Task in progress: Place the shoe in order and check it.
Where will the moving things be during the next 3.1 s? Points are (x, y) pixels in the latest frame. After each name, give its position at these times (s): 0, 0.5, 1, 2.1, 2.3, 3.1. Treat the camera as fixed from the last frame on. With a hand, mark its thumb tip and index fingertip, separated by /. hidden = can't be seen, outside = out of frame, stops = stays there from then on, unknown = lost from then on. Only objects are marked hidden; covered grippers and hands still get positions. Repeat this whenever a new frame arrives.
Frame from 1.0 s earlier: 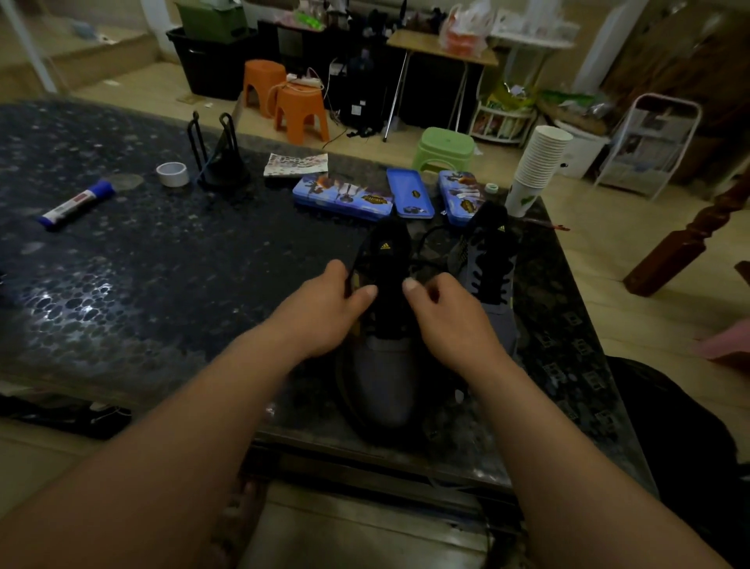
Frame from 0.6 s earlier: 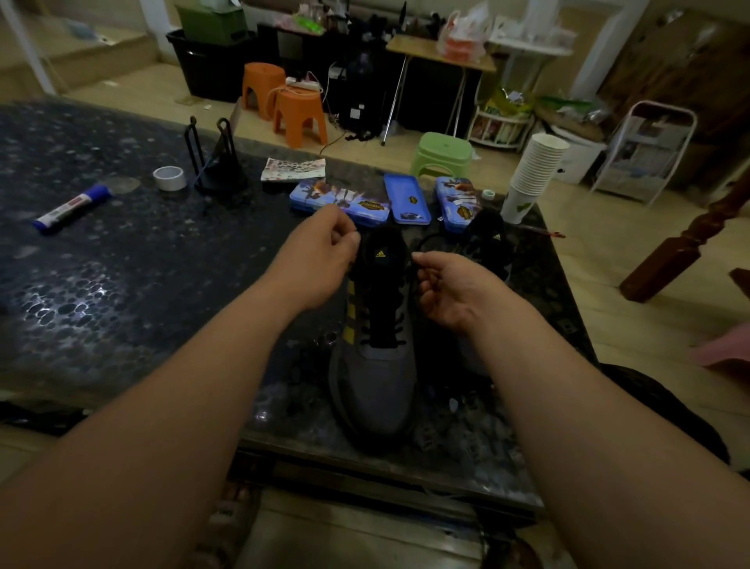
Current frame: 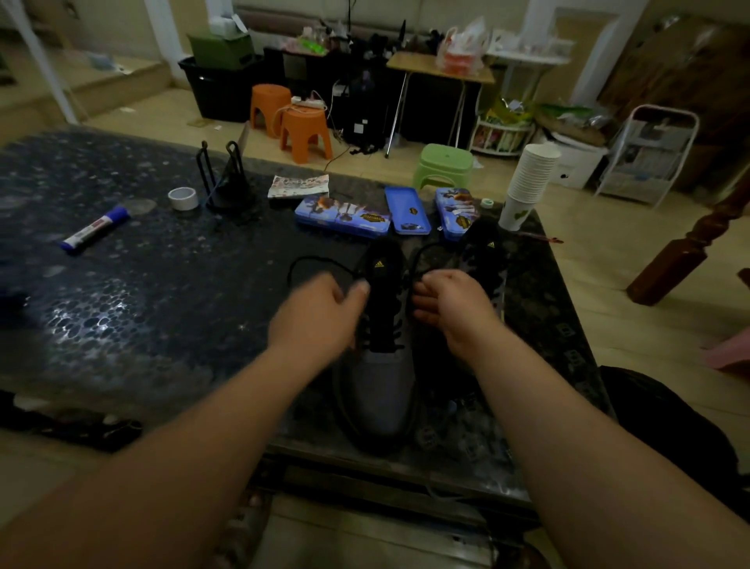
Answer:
gray sneaker with black laces and yellow stripes: (379, 337) (391, 293) (407, 283) (403, 290) (409, 291) outside
gray sneaker with black laces and yellow stripes: (484, 285) (485, 295) (485, 293) (468, 299) (480, 299) hidden
left hand: (363, 281)/(336, 296) (407, 314)/(355, 258) (435, 326)/(372, 280) (406, 296)/(378, 283) (413, 305)/(383, 282) unknown
right hand: (424, 278)/(419, 276) (441, 339)/(503, 299) (457, 324)/(498, 305) (463, 313)/(492, 317) (468, 323)/(496, 316) unknown

